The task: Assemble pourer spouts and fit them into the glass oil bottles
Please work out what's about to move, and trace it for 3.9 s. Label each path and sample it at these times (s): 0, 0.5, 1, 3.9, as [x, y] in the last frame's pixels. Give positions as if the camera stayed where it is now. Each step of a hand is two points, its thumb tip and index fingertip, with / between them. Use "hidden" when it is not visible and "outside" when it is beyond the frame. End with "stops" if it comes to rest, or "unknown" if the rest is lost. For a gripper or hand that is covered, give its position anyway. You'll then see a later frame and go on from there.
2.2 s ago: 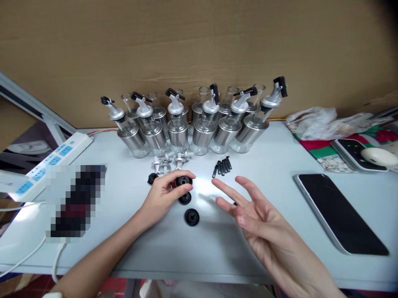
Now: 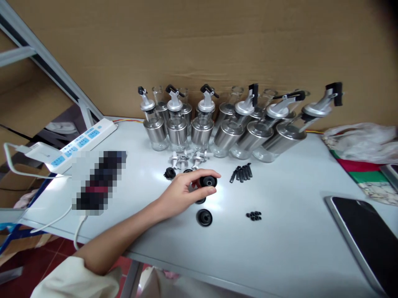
silver pourer spout with black stopper: [208, 182] [216, 189] [219, 194] [212, 179]
left hand: [215, 189]/[219, 180] [215, 190]/[224, 181] [218, 197]/[222, 189] [208, 184]/[213, 174]

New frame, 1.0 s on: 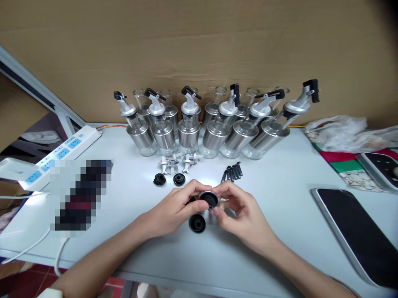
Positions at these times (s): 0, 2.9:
silver pourer spout with black stopper: [208, 199] [201, 183]
left hand: [207, 203]/[211, 194] [197, 189]/[202, 178]

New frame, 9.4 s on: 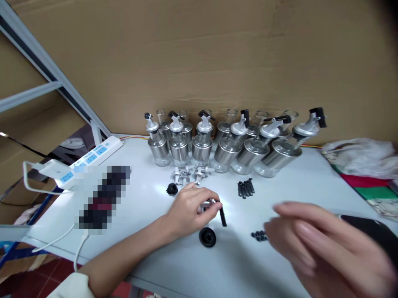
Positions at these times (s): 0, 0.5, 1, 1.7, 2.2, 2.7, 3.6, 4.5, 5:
silver pourer spout with black stopper: [205, 206] [206, 203] [207, 203] [209, 203] [212, 207] [214, 210] [213, 208] [213, 212] [214, 214]
black plastic spout lever: [223, 215] [221, 212] [223, 217] [230, 206] [231, 216] [233, 215] [227, 215] [223, 216] [224, 219]
left hand: [221, 202]/[218, 206] [221, 201]/[221, 202] [226, 207]/[226, 211] [218, 203]/[222, 200] [223, 211]/[226, 217] [226, 212]/[225, 214] [222, 209]/[232, 205] [218, 210]/[230, 210] [219, 213]/[231, 213]
right hand: [274, 214]/[257, 208] [238, 207]/[238, 211] [225, 212]/[219, 221] [225, 210]/[223, 215] [227, 214]/[225, 232] [230, 213]/[228, 233] [227, 214]/[221, 231] [222, 213]/[226, 233] [225, 208]/[225, 218]

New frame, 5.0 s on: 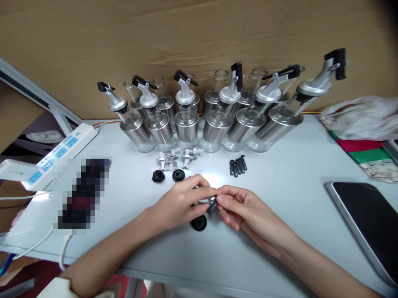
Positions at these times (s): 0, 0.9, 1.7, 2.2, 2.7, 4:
black plastic spout lever: [213, 205] [213, 198] [213, 198] [213, 196] [211, 198] [214, 194]
left hand: [207, 198]/[221, 198] [215, 199]/[207, 198] [216, 200]/[208, 198] [221, 203]/[208, 198] [219, 206]/[207, 200] [217, 198]/[212, 194]
right hand: [214, 194]/[214, 203] [217, 190]/[212, 192] [219, 188]/[225, 200] [217, 188]/[226, 202] [214, 192]/[223, 205] [223, 190]/[221, 199]

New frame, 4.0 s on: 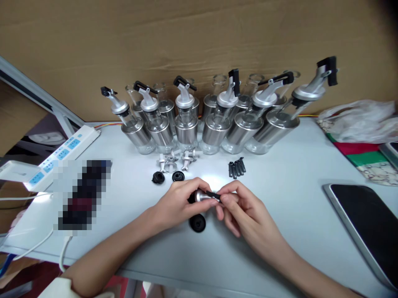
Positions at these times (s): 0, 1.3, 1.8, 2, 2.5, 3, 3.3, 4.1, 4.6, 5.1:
silver pourer spout with black stopper: [200, 196] [199, 196] [203, 195] [203, 195] [200, 190] [199, 188] [199, 189] [199, 190] [205, 198] [204, 195]
left hand: [216, 199]/[211, 196] [216, 201]/[214, 199] [211, 196]/[211, 199] [211, 197]/[212, 200] [210, 188]/[209, 192] [209, 186]/[210, 187] [211, 191]/[212, 190] [206, 185]/[208, 190] [205, 188]/[203, 197] [208, 198]/[210, 199]
right hand: [221, 191]/[220, 200] [215, 195]/[215, 198] [216, 197]/[220, 201] [214, 200]/[220, 202] [219, 193]/[214, 194] [222, 193]/[222, 193] [221, 194]/[222, 194] [217, 200]/[222, 205] [215, 200]/[220, 207] [222, 194]/[223, 192]

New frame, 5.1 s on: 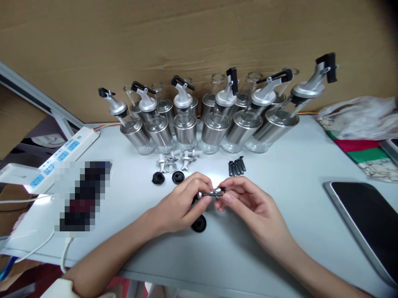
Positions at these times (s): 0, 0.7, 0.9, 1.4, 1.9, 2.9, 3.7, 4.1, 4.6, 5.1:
silver pourer spout with black stopper: [203, 195] [211, 192] [210, 196] [207, 200] [208, 199] [210, 196] [207, 200] [204, 198] stops
black plastic spout lever: [213, 194] [217, 197] [218, 200] [216, 204] [218, 203] [220, 197] [217, 200] [215, 199] [210, 201] [215, 199]
left hand: [207, 198]/[210, 199] [213, 203]/[214, 205] [217, 209]/[214, 205] [223, 223]/[213, 202] [204, 198]/[215, 198] [212, 198]/[212, 194] [223, 217]/[206, 196] [219, 211]/[205, 196] [222, 217]/[208, 199] [220, 225]/[206, 198]
right hand: [221, 193]/[222, 191] [222, 189]/[223, 192] [221, 190]/[222, 193] [218, 192]/[223, 200] [220, 194]/[221, 198] [220, 196]/[220, 191] [218, 192]/[220, 196] [218, 193]/[221, 198] [215, 198]/[214, 203] [221, 196]/[218, 198]

